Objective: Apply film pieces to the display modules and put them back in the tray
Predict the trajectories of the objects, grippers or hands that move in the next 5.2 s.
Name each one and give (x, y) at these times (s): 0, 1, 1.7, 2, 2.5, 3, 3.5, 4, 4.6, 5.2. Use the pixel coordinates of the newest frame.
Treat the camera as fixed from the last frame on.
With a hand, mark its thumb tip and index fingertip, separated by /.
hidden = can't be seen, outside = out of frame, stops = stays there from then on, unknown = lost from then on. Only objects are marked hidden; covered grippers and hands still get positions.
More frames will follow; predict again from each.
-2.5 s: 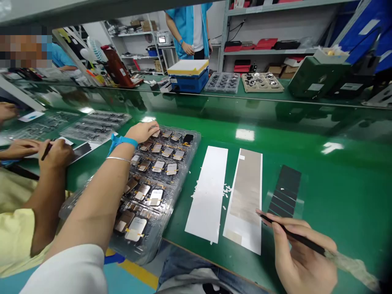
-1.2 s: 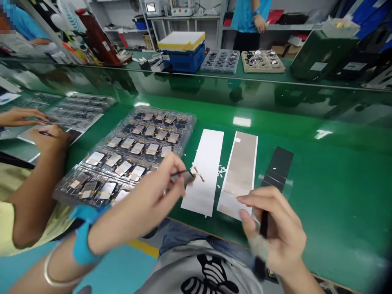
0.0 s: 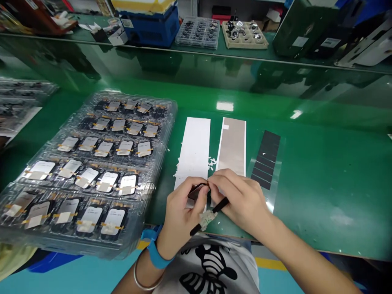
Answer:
black tweezers with taped grip: (210, 216) (226, 166) (229, 158) (286, 209) (275, 212) (295, 213) (292, 212) (327, 220) (303, 197) (302, 196)
small display module: (197, 192) (194, 188) (195, 186) (213, 201) (215, 198) (220, 196) (221, 196) (217, 196) (240, 198) (238, 201)
left hand: (205, 188)/(209, 190) (195, 184)/(193, 185) (197, 184)/(195, 184) (215, 198)/(215, 199) (221, 199)/(220, 198) (222, 188)/(225, 189) (223, 190)/(226, 189) (231, 190)/(222, 192) (250, 198)/(250, 199) (248, 202)/(248, 199)
right hand: (219, 183)/(209, 185) (197, 183)/(201, 192) (219, 169)/(213, 182) (259, 197)/(251, 204) (247, 209)/(248, 210) (260, 199)/(270, 204) (260, 198)/(270, 204) (288, 199)/(303, 207) (269, 188)/(269, 190) (271, 187)/(274, 190)

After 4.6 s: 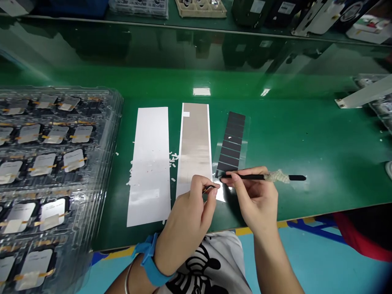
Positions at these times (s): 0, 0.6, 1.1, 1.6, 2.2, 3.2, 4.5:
black tweezers with taped grip: (263, 177) (263, 176) (301, 210) (289, 241) (267, 226) (267, 222) (279, 208)
small display module: (210, 189) (210, 191) (205, 196) (193, 194) (190, 190) (192, 188) (185, 191)
left hand: (214, 189)/(214, 190) (214, 193)/(214, 190) (214, 195)/(212, 188) (199, 195)/(212, 172) (195, 194)/(202, 162) (194, 193)/(202, 161) (185, 187)/(197, 176)
right hand: (233, 173)/(234, 175) (235, 173)/(238, 175) (253, 199)/(270, 201) (225, 213)/(242, 224) (215, 203)/(225, 210) (219, 201)/(231, 205) (237, 190)/(238, 192)

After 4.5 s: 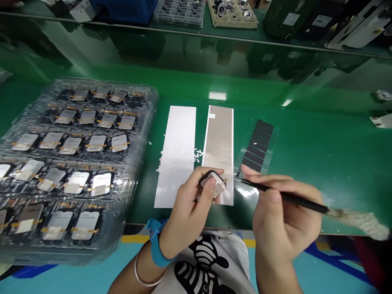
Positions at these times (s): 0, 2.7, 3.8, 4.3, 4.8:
black tweezers with taped grip: (315, 207) (277, 209) (366, 192) (357, 190) hidden
clear plastic tray of filmed modules: (64, 162) (93, 162) (169, 85) (197, 57) (197, 57)
small display module: (213, 184) (118, 75) hidden hidden hidden
small display module: hidden hidden (94, 230) (86, 231) (80, 232)
left hand: (214, 180)/(224, 171) outside unknown
right hand: (267, 188)/(272, 189) (240, 177)/(240, 182) (340, 165)/(327, 173) (323, 166)/(326, 170) unknown

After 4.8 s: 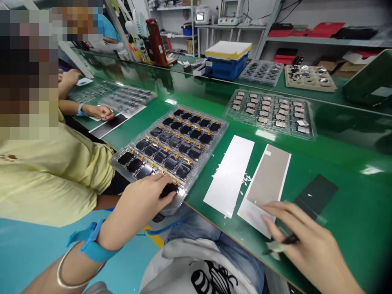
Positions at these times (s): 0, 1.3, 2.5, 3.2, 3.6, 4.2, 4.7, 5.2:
black tweezers with taped grip: hidden (243, 222) (274, 184) (272, 197) (269, 198) (320, 198) (295, 237) (318, 237)
small display module: (168, 189) (232, 190) (234, 187) (237, 189) (237, 189) (242, 200) (247, 205) (255, 201)
left hand: (173, 190)/(167, 188) (237, 193)/(239, 194) (239, 189)/(234, 189) (239, 189)/(235, 189) (240, 187)/(236, 188) (243, 199)/(243, 203) (250, 207)/(248, 212) (252, 193)/(249, 196)

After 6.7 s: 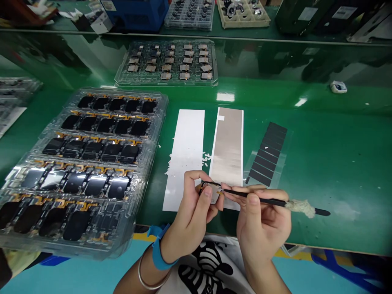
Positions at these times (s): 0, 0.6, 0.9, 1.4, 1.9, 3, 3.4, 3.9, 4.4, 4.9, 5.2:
black tweezers with taped grip: (276, 203) (314, 197) (295, 190) (311, 195) (307, 188) (345, 224) (323, 215) (313, 209) (307, 205) (304, 201) (305, 203)
small display module: (211, 191) (211, 195) (230, 195) (233, 195) (246, 203) (222, 188) (222, 182) (223, 179) stops
left hand: (207, 185)/(211, 186) (219, 192)/(213, 191) (232, 195)/(238, 192) (236, 198)/(239, 201) (247, 205)/(252, 209) (229, 188)/(242, 175) (223, 186)/(236, 160) (224, 186)/(232, 156) (224, 184)/(231, 156) stops
right hand: (250, 191)/(254, 196) (269, 184)/(280, 185) (260, 182)/(263, 182) (272, 182)/(270, 183) (270, 178)/(270, 181) (272, 199)/(294, 206) (257, 194)/(275, 199) (253, 192)/(270, 197) (249, 191)/(268, 191) stops

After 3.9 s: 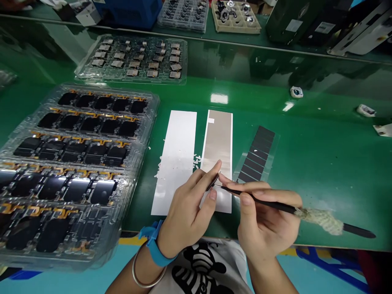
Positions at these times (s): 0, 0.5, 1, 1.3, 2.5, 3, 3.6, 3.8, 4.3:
black tweezers with taped grip: (293, 211) (288, 207) (286, 203) (286, 205) hidden hidden (267, 217) (207, 225) (196, 216)
small display module: (213, 181) (212, 180) (212, 179) (212, 179) (168, 219) (84, 235) stops
small display module: (53, 235) (53, 235) (53, 235) (53, 235) (53, 235) (42, 237) (155, 220) (182, 194) (180, 190)
left hand: (214, 188)/(222, 159) (213, 187)/(220, 159) (214, 186)/(220, 158) (212, 185)/(219, 158) (155, 220)/(163, 196) (74, 227)/(60, 225) (155, 216)/(161, 217) (193, 188)/(194, 191) (191, 184)/(193, 187)

